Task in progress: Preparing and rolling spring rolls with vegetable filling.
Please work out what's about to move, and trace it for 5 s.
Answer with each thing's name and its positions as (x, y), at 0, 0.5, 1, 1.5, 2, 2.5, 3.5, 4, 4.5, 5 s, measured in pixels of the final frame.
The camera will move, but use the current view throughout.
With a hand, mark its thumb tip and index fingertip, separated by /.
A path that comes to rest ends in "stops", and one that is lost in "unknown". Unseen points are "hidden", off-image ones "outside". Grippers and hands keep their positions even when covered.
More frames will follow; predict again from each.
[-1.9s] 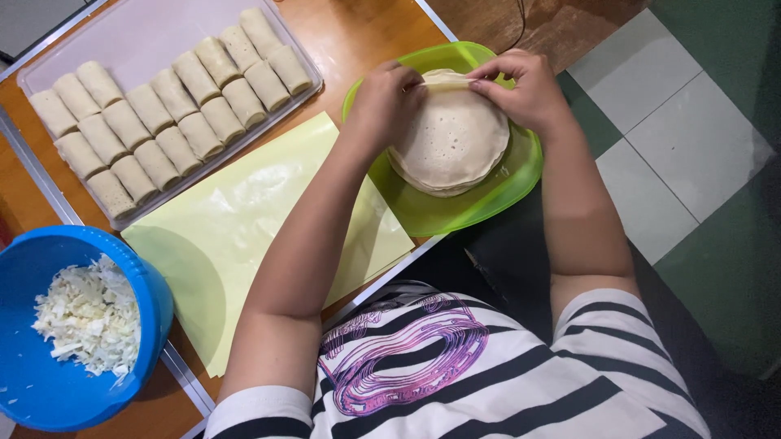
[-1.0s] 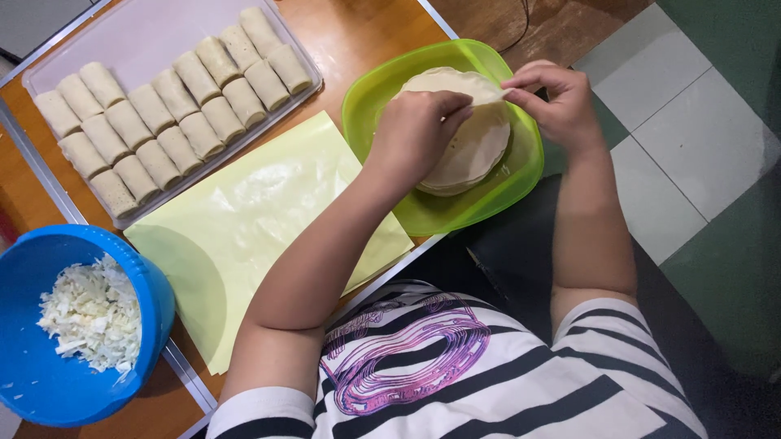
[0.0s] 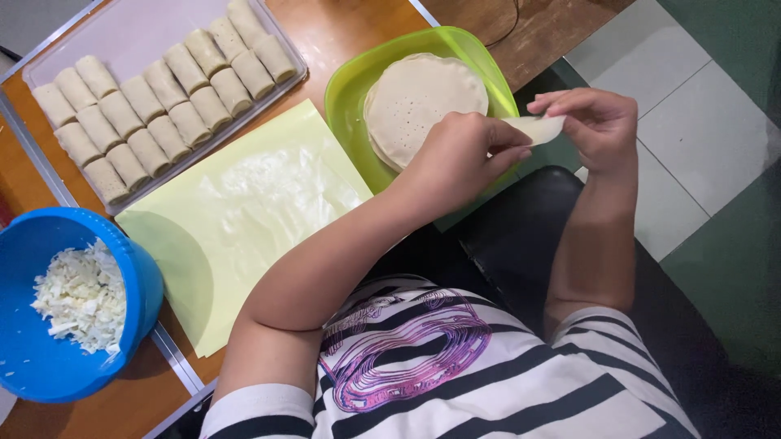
round spring roll wrapper: (527, 129) (483, 174) (358, 178) (242, 205) (277, 237) (274, 224) (283, 183) (283, 178) (289, 170) (272, 171)
left hand: (525, 153)/(526, 144) (482, 131)/(487, 120) (315, 157)/(299, 115) (188, 212)/(257, 139) (208, 244)/(294, 173) (254, 226)/(277, 187) (260, 188)/(255, 155) (256, 181)/(254, 142) (254, 178)/(249, 155) (309, 224)/(286, 187)
right hand: (555, 117)/(553, 110) (548, 112)/(544, 110) (385, 123)/(366, 113) (270, 143)/(249, 134) (294, 123)/(283, 184) (310, 172)/(305, 189) (303, 149)/(276, 134) (313, 147)/(286, 129) (319, 133)/(315, 110) (322, 204)/(306, 155)

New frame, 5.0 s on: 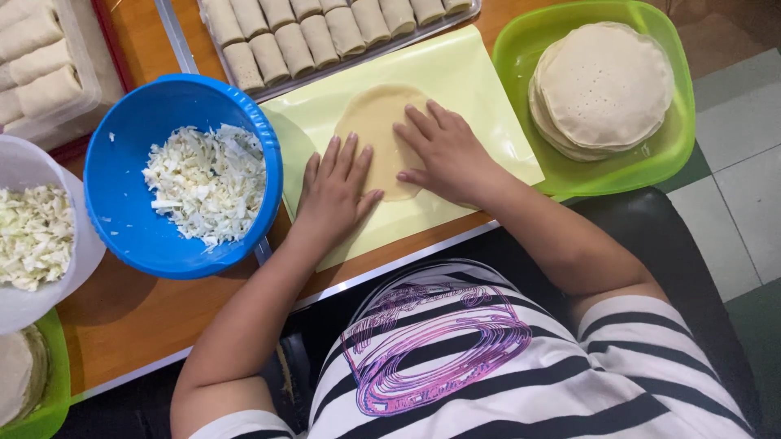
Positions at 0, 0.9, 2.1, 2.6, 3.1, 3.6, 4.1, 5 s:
left hand: (378, 192)/(366, 148) (370, 200)/(376, 190) (398, 202)/(390, 152) (373, 183)/(372, 162) (376, 183)/(376, 155) (376, 183)/(377, 146) (379, 189)/(384, 153) (378, 195)/(376, 161)
right hand: (400, 176)/(398, 122) (233, 158)/(211, 153) (210, 175)/(208, 176) (213, 173)/(201, 171) (243, 172)/(240, 171) (228, 170)/(215, 177) (263, 173)/(264, 170) (244, 180)/(246, 177)

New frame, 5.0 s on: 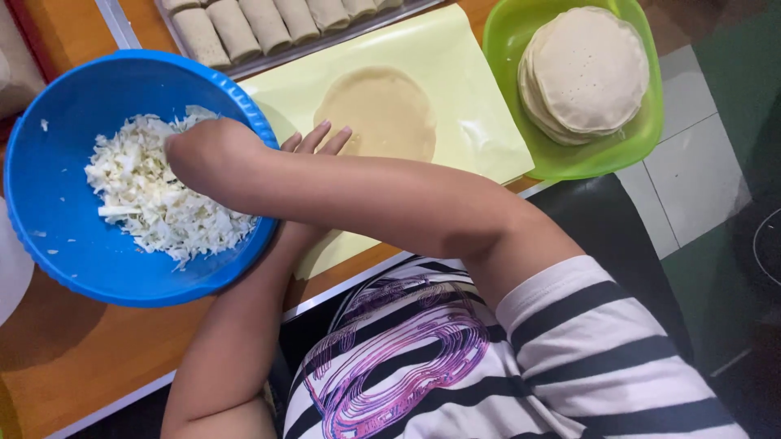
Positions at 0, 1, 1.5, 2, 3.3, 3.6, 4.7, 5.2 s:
left hand: (356, 182)/(353, 146) (338, 179)/(340, 163) (344, 194)/(348, 170) (350, 205)/(353, 172) (361, 209)/(365, 172) (358, 206)/(366, 183) (358, 200)/(360, 174) (363, 206)/(363, 172)
right hand: (205, 166)/(207, 163) (367, 166)/(361, 152) (366, 167)/(359, 158) (375, 156)/(359, 149) (375, 153)/(366, 146) (370, 156)/(368, 148) (376, 138)/(372, 133) (376, 169)/(370, 145)

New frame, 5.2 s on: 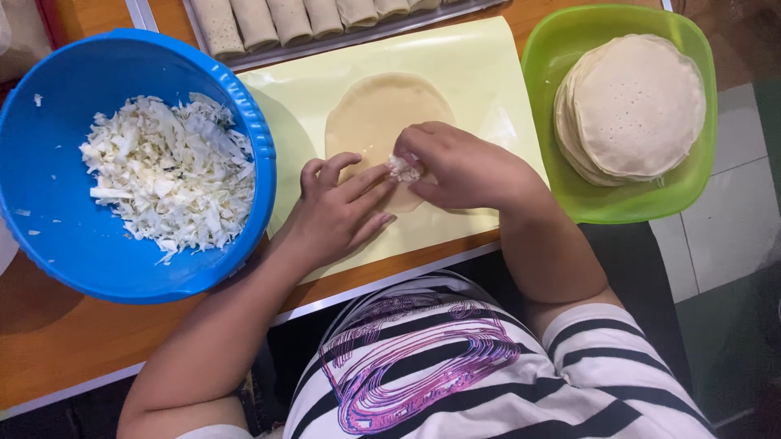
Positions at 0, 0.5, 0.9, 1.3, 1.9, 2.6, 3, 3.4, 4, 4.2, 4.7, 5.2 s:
blue plastic bowl: (134, 167) (134, 167) (134, 167) (134, 167) (206, 148) (294, 246) (292, 253) stops
pinch of shredded cabbage: (404, 169) (401, 170) (398, 171) (396, 153) stops
heap of shredded cabbage: (170, 173) (170, 173) (170, 173) (170, 173) (234, 157) (306, 244) (315, 237) (320, 246) (315, 251) (305, 248) stops
small cabbage piece: hidden hidden hidden hidden hidden hidden hidden hidden (300, 267) (312, 256) (322, 269) (329, 275)
left hand: (387, 219)/(393, 184) (386, 213)/(395, 184) (378, 203)/(392, 181) (311, 200)/(243, 147) (263, 262)/(276, 225) (338, 356)/(353, 316) (309, 306)/(316, 274) (299, 274)/(309, 250) (305, 273)/(316, 229) (315, 265)/(326, 231) (318, 276)/(323, 239) (322, 286)/(319, 253)
right hand: (408, 184)/(406, 160) (413, 178)/(412, 161) (409, 161)/(411, 151) (401, 147)/(429, 138) (420, 101)/(420, 99) (366, 227)/(355, 219) (363, 224)/(359, 216) (359, 257)/(338, 245) (367, 243)/(345, 228) (349, 278)/(325, 247) (335, 280)/(326, 260) (342, 264)/(336, 265)

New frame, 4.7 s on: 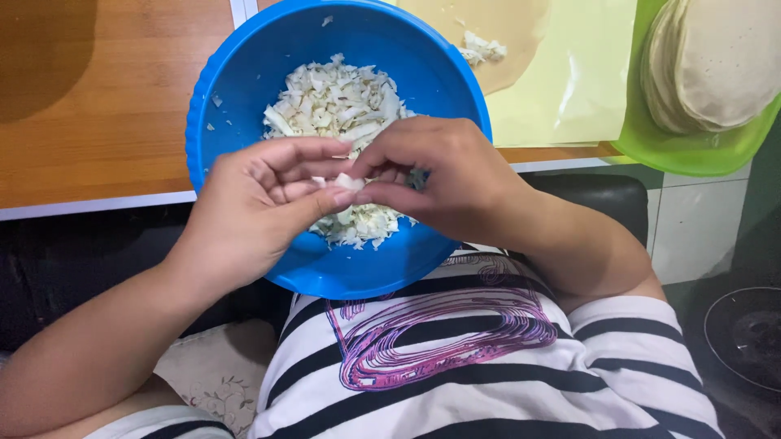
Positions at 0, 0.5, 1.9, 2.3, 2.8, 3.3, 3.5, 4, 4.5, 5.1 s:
small cabbage piece: (347, 183) (356, 192) (362, 149) (357, 174) (356, 179) (358, 183) (359, 175) (352, 176) hidden hidden
left hand: (339, 191)/(351, 148) (346, 204)/(348, 162) (337, 176)/(343, 147) (342, 184)/(332, 171) (354, 198)/(341, 182) (348, 195)/(354, 167) (350, 188)/(348, 169) (338, 182)/(343, 164) (316, 223)/(338, 199) (320, 230)/(333, 220)
right hand: (361, 200)/(357, 173) (377, 183)/(364, 182) (387, 158)/(368, 142) (372, 178)/(365, 161) (367, 182)/(351, 165) (368, 187)/(362, 168) (366, 180)/(363, 168) (357, 184)/(352, 159) (409, 205)/(410, 201) (407, 184)/(422, 179)

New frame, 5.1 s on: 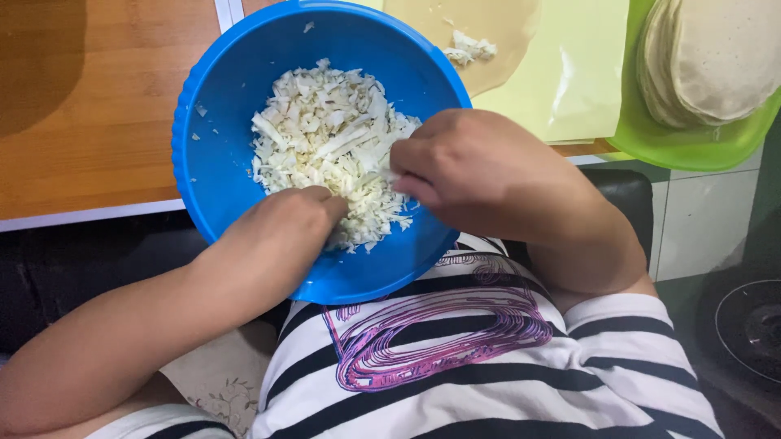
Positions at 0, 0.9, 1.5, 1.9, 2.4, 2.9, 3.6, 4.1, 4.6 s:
heap of shredded cabbage: (334, 154) (332, 155) (344, 184) (339, 158) (347, 171) (348, 172) (345, 175) (339, 178) (341, 162)
left hand: (315, 232)/(328, 221) (316, 223)/(337, 205) (328, 168)/(313, 120) (319, 157)/(320, 130) (302, 188)/(320, 158) (314, 192)/(320, 152) (308, 182)/(324, 126) (329, 238)/(326, 147) (278, 175)/(313, 116)
right hand: (399, 184)/(415, 179) (404, 183)/(367, 161) (318, 136)/(347, 106) (346, 147)/(339, 113) (370, 143)/(349, 124) (390, 152)/(339, 96) (378, 188)/(345, 120) (380, 221)/(338, 131) (391, 144)/(346, 115)

